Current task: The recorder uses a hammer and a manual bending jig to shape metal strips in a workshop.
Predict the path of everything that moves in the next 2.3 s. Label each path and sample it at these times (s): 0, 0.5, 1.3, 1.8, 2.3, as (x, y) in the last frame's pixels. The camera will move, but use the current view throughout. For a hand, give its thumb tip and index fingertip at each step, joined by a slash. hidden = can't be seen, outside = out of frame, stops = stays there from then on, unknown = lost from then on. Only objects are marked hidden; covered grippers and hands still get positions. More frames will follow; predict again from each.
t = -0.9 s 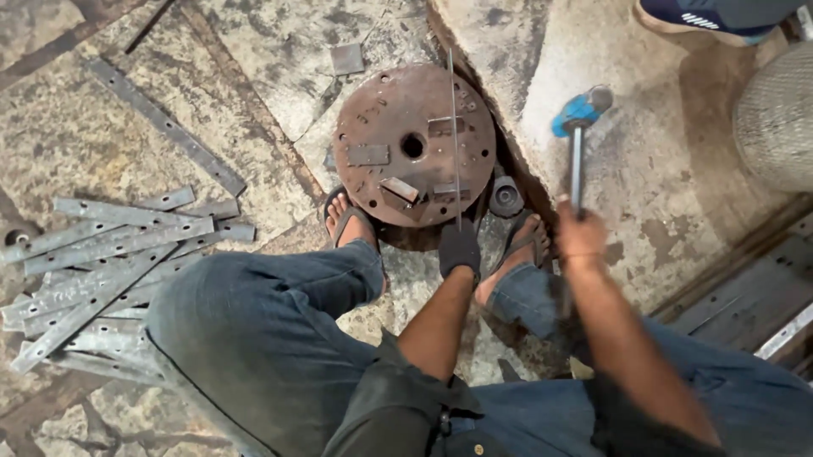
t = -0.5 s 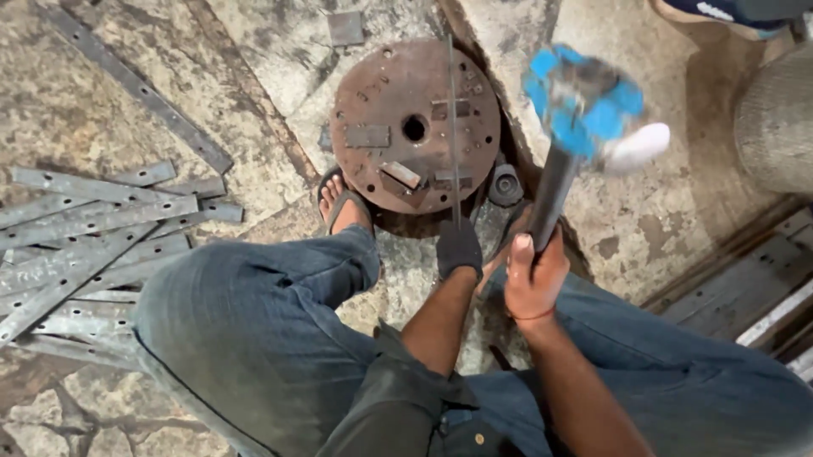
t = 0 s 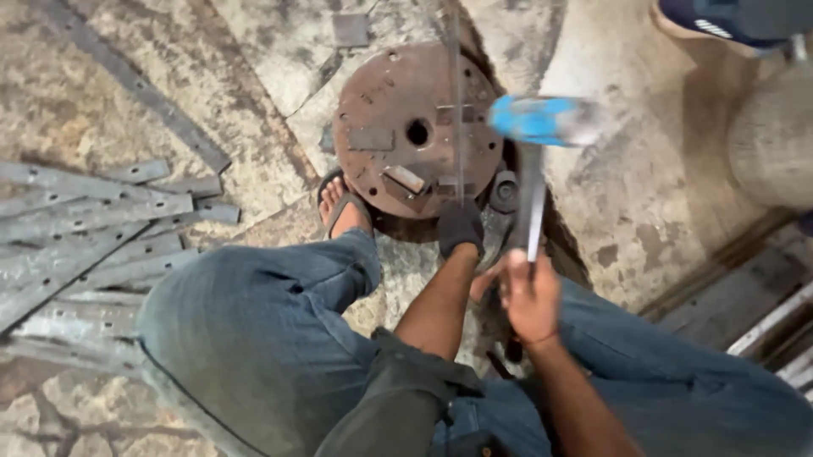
hammer with blue head: (533, 155) (522, 158) (537, 144) (513, 151) (497, 171)
flat gray metal strip: (457, 108) (454, 104) (453, 159) (447, 128) (455, 103)
left hand: (470, 195)/(463, 207) (466, 197)/(460, 207) (485, 256)/(464, 259) (465, 225)/(459, 230) (466, 175)/(457, 197)
right hand: (513, 252)/(508, 255) (514, 245)/(512, 253) (511, 248)/(510, 253) (508, 250)/(501, 265) (503, 243)/(524, 234)

